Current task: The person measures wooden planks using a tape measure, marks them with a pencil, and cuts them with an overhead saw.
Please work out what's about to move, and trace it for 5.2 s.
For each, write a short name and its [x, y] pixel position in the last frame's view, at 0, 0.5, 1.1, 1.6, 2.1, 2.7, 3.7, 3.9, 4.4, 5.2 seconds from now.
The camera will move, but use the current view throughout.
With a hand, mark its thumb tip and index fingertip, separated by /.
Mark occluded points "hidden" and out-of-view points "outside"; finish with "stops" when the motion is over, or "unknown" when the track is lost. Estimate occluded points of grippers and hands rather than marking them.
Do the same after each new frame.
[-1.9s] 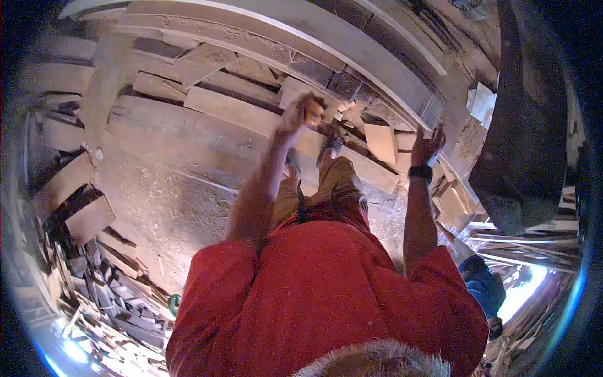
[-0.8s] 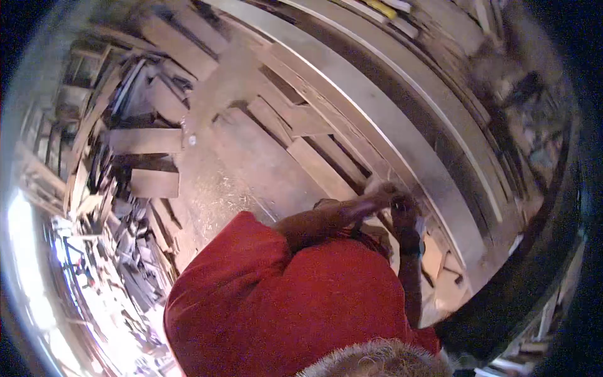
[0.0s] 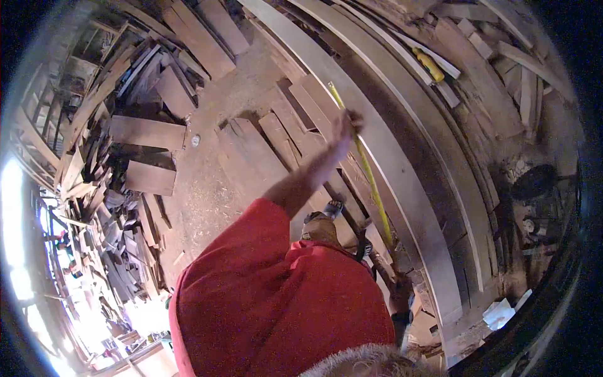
orange tape measure with yellow blade: [398, 279] [396, 255] [395, 298] [380, 230] [387, 258] [386, 298] [376, 272] [375, 268] [373, 246] [370, 194]
left hand: [343, 110]/[354, 114] [346, 142]/[354, 143] [282, 62]/[288, 62] [344, 145]/[353, 147] [311, 101]/[317, 102] [281, 54]/[285, 53] [286, 48]/[290, 49] [286, 49]/[290, 50] [295, 63]/[300, 63] [308, 78]/[310, 75]
right hand: [389, 282]/[399, 275] [383, 257]/[391, 251] [390, 304]/[399, 299] [370, 231]/[380, 224] [384, 269]/[394, 261] [384, 310]/[400, 300] [378, 288]/[388, 286] [376, 286]/[387, 282] [376, 258]/[385, 252] [362, 192]/[372, 183]

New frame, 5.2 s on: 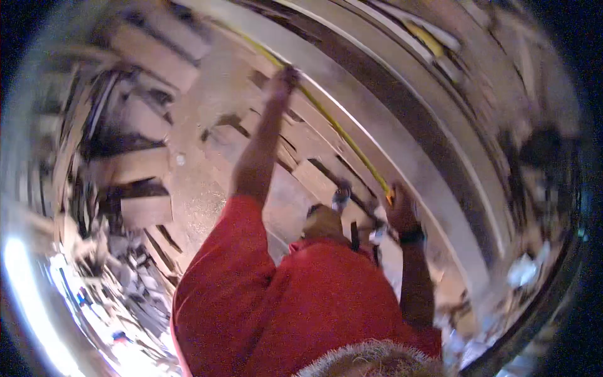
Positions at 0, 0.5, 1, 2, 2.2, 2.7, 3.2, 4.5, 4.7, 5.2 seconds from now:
orange tape measure with yellow blade: [392, 197] [415, 201] [474, 270] [488, 291] [489, 295] [489, 294] [480, 295] [490, 299] stops
left hand: [293, 75]/[293, 71] [338, 97]/[339, 91] [426, 191]/[423, 189] [446, 243]/[463, 236] stops
right hand: [384, 198]/[392, 186] [412, 206]/[420, 197] [470, 270]/[476, 264] [480, 289]/[486, 284] [481, 293]/[488, 287] [482, 292]/[488, 285] [478, 293]/[490, 287] [480, 292]/[477, 285] [478, 291]/[476, 284] [475, 295]/[474, 289]

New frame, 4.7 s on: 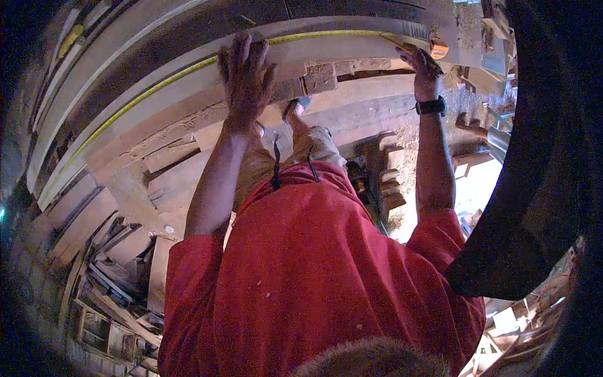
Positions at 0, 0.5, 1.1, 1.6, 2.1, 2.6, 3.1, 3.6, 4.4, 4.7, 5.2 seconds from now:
orange tape measure with yellow blade: [438, 49] [439, 49] [435, 43] [429, 81] [345, 125] [310, 134] [291, 141] [255, 147] [303, 143] [329, 140] [334, 137]
wooden pencil: [396, 43] [407, 55] hidden hidden hidden [323, 116] [299, 124] hidden hidden [346, 122] [344, 120]
left hand: [274, 67]/[267, 42] [272, 64]/[265, 43] [272, 65]/[265, 43] [187, 95]/[181, 86] [134, 174]/[134, 165] [111, 188]/[112, 181] [108, 218]/[108, 213] [104, 223]/[102, 217] [187, 180]/[190, 174] [192, 182]/[193, 174] [202, 180]/[204, 173]
right hand: [415, 52]/[406, 46] [419, 60]/[411, 54] [428, 46]/[434, 38] [417, 80]/[423, 79] [335, 127]/[341, 120] [299, 139]/[310, 130] [280, 150]/[291, 142] [237, 162]/[247, 153] [291, 148]/[305, 141] [323, 141]/[333, 137] [325, 130]/[332, 128]

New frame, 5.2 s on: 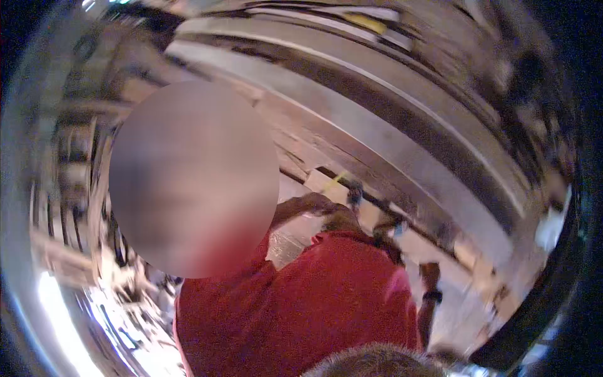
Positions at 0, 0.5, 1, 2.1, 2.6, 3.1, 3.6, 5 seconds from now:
orange tape measure with yellow blade: [426, 271] [429, 272] [428, 269] [439, 279] [434, 283] [438, 278] [437, 281] [449, 268]
wooden pencil: [439, 267] [440, 265] [440, 263] hidden hidden [441, 264] [436, 268] [450, 252]
left hand: [328, 212]/[332, 210] [330, 212]/[331, 208] [366, 209]/[365, 206] [359, 190]/[355, 188] [331, 161]/[330, 156] [333, 167]/[325, 158] [364, 199]/[361, 187] [416, 200]/[417, 203]
right hand: [420, 264]/[422, 266] [424, 268]/[426, 267] [421, 266]/[424, 268] [436, 272]/[438, 276] [434, 278]/[435, 281] [432, 276]/[435, 277] [427, 282]/[429, 279] [443, 263]/[443, 263]

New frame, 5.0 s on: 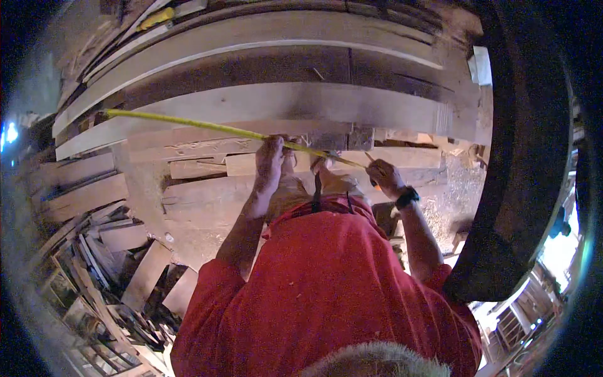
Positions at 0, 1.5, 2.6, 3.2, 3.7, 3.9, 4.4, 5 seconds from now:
orange tape measure with yellow blade: [375, 177] [303, 166] [227, 137] [279, 150] [280, 134] [273, 117] [234, 97] [217, 99]
wooden pencil: [370, 157] hidden hidden hidden [307, 111] [293, 94] [236, 75] [209, 81]
left hand: [281, 140]/[289, 139] [125, 123]/[128, 116] [130, 120]/[133, 113] [114, 116]/[117, 111] [115, 111]/[118, 108] [119, 107]/[123, 103] [117, 108]/[121, 101] [125, 107]/[127, 102]
right hand: [370, 173]/[371, 173] [324, 153]/[329, 150] [223, 130]/[228, 128] [303, 140]/[309, 143] [312, 128]/[316, 132] [295, 110]/[302, 114] [238, 90]/[243, 88] [215, 102]/[211, 93]

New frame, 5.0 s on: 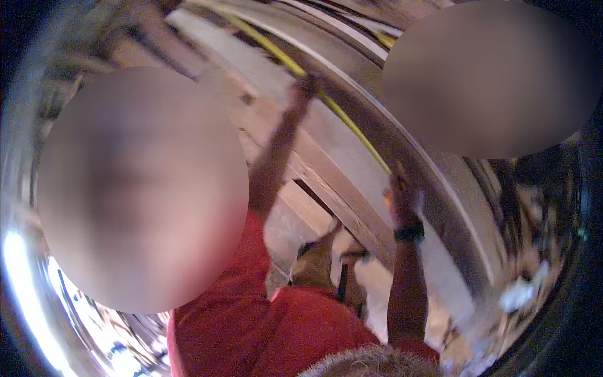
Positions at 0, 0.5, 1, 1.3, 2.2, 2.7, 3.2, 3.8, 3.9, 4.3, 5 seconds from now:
orange tape measure with yellow blade: [393, 190] [459, 226] [493, 251] [494, 254] [497, 266] [501, 284] stops
left hand: [311, 81]/[315, 78] [356, 127]/[360, 123] [404, 165]/[404, 160] [400, 164]/[401, 158] [459, 214]/[475, 202] stops
right hand: [387, 188]/[390, 177] [457, 224]/[460, 221] [490, 253]/[493, 251] [493, 249]/[495, 249] [493, 264]/[495, 261] [498, 284]/[501, 278] [498, 281]/[494, 284] [497, 282]/[498, 281] [498, 279]/[499, 282] [498, 281]/[501, 284] [498, 280]/[499, 279]

